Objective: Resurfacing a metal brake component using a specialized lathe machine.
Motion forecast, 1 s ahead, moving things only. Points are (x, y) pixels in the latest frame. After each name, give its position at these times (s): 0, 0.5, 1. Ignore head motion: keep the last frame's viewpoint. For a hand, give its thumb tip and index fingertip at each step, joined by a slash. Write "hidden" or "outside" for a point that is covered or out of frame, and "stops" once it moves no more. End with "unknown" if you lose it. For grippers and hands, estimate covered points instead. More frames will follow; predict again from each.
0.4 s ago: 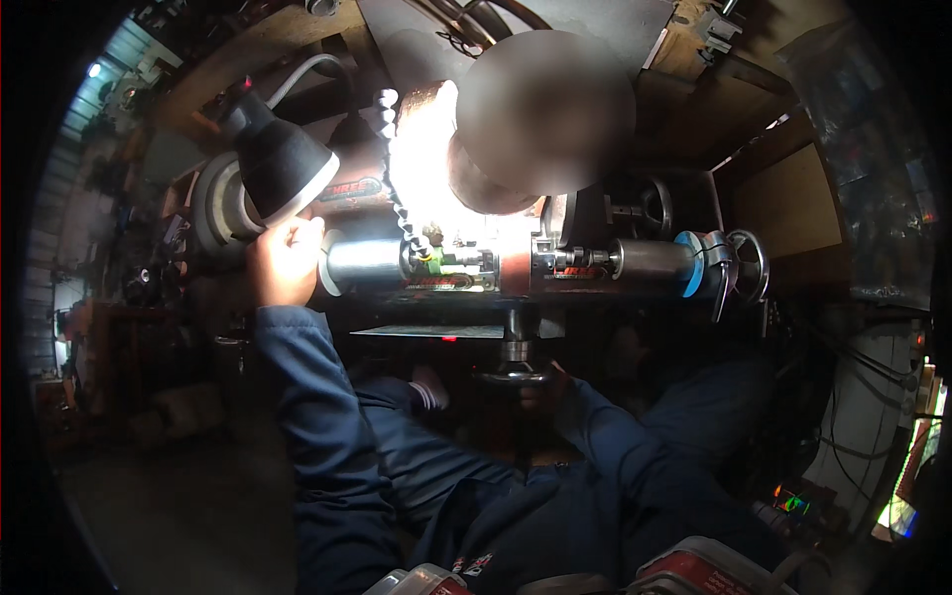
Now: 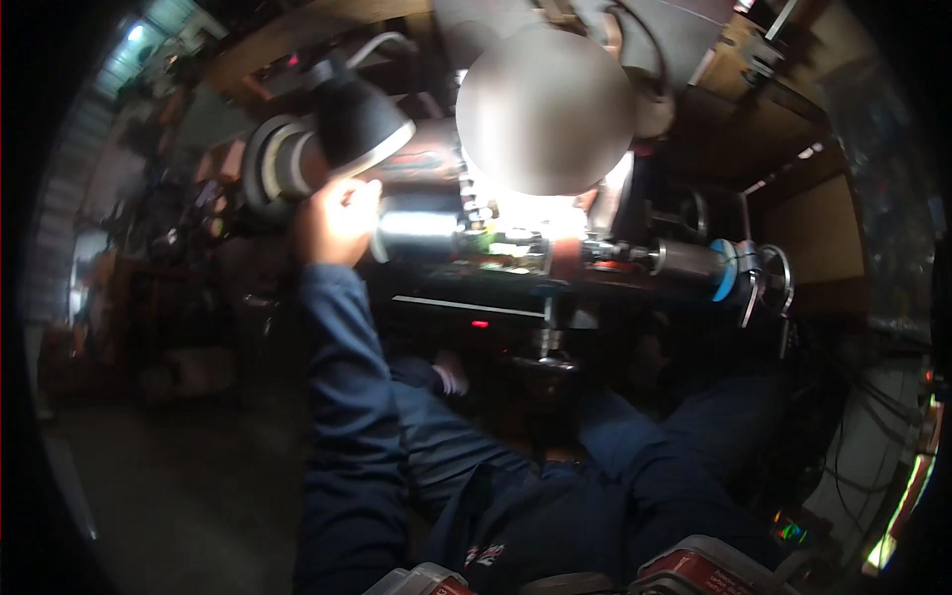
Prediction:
left hand: (369, 186)/(363, 194) (368, 299)/(381, 300) (412, 279)/(420, 289)
right hand: (490, 353)/(479, 376) (422, 304)/(409, 317) (426, 283)/(432, 291)

